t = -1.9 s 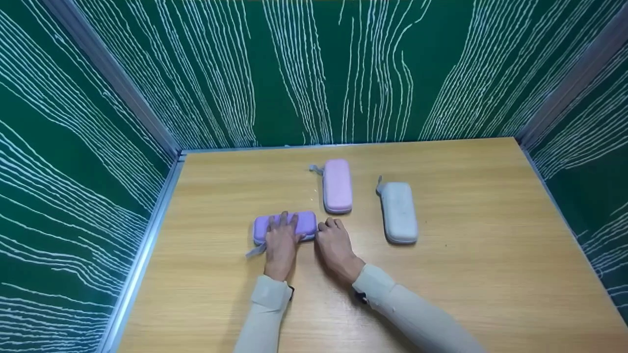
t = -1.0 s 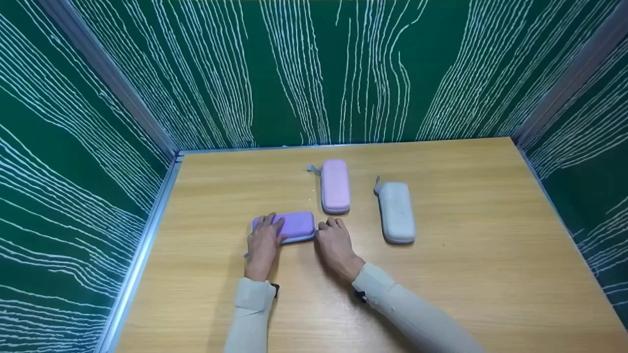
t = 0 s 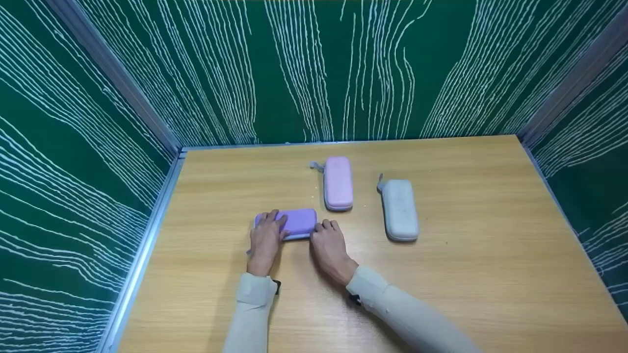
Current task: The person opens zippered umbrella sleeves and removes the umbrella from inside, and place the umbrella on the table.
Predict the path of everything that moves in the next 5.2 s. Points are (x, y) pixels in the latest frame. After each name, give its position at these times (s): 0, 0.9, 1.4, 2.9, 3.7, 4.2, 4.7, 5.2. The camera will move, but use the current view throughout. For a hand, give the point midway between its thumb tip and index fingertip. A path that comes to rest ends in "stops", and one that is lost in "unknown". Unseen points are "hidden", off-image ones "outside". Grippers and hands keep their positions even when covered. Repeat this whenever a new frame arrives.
right hand: (331, 235) (323, 236) (319, 236) (306, 238) (297, 239) (297, 239) (307, 228) (307, 227)

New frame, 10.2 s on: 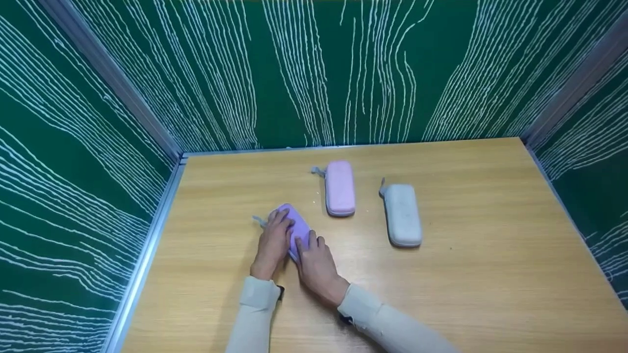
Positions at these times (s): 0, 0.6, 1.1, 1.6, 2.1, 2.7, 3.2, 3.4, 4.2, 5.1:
left hand: (305, 223) (307, 221) (308, 221) (309, 222) (309, 222) (314, 222) (318, 224) (316, 226) (315, 229) (297, 223)
right hand: (310, 243) (308, 243) (307, 245) (304, 244) (304, 244) (314, 248) (322, 250) (327, 246) (326, 241) (324, 238)

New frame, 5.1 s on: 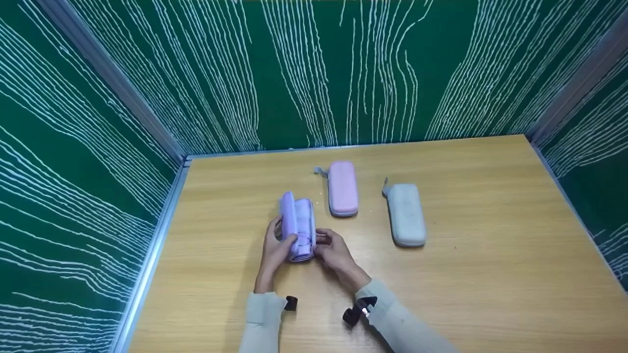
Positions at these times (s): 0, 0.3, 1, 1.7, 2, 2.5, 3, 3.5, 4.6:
left hand: (300, 224) (295, 224) (286, 230) (276, 231) stops
right hand: (327, 238) (327, 238) (325, 234) (308, 237) (307, 237) (307, 237) (307, 234) (308, 227) (311, 223)

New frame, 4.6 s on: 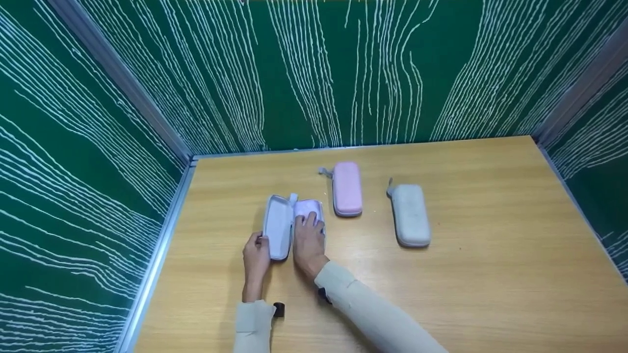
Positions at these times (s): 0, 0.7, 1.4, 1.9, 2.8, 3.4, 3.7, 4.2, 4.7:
purple zippered umbrella case: (292, 228) (292, 227) (283, 227) (269, 227) (251, 220) (243, 218) (238, 216) (238, 211) (240, 206)
folded lavender umbrella: (308, 229) (306, 228) (306, 218) (310, 216) (311, 214) (307, 213) (304, 213) (302, 213) (303, 206)
left hand: (278, 233) (278, 231) (269, 233) (256, 234) (238, 226) (231, 223) (226, 220) (225, 215) (229, 211)
right hand: (316, 223) (311, 223) (313, 216) (317, 213) (317, 211) (314, 211) (311, 210) (310, 210) (307, 208)

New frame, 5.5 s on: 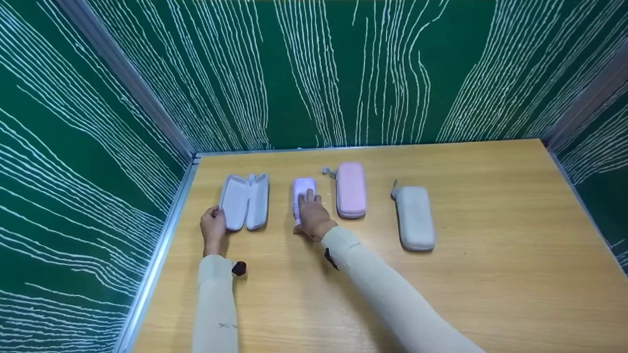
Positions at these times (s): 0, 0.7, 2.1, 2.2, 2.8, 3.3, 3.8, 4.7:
left hand: (233, 205) (229, 203) (292, 209) (304, 211) (349, 220) (365, 216) (373, 214) (371, 216)
right hand: (309, 210) (309, 209) (335, 212) (339, 213) (362, 214) (377, 211) (386, 207) (390, 200)

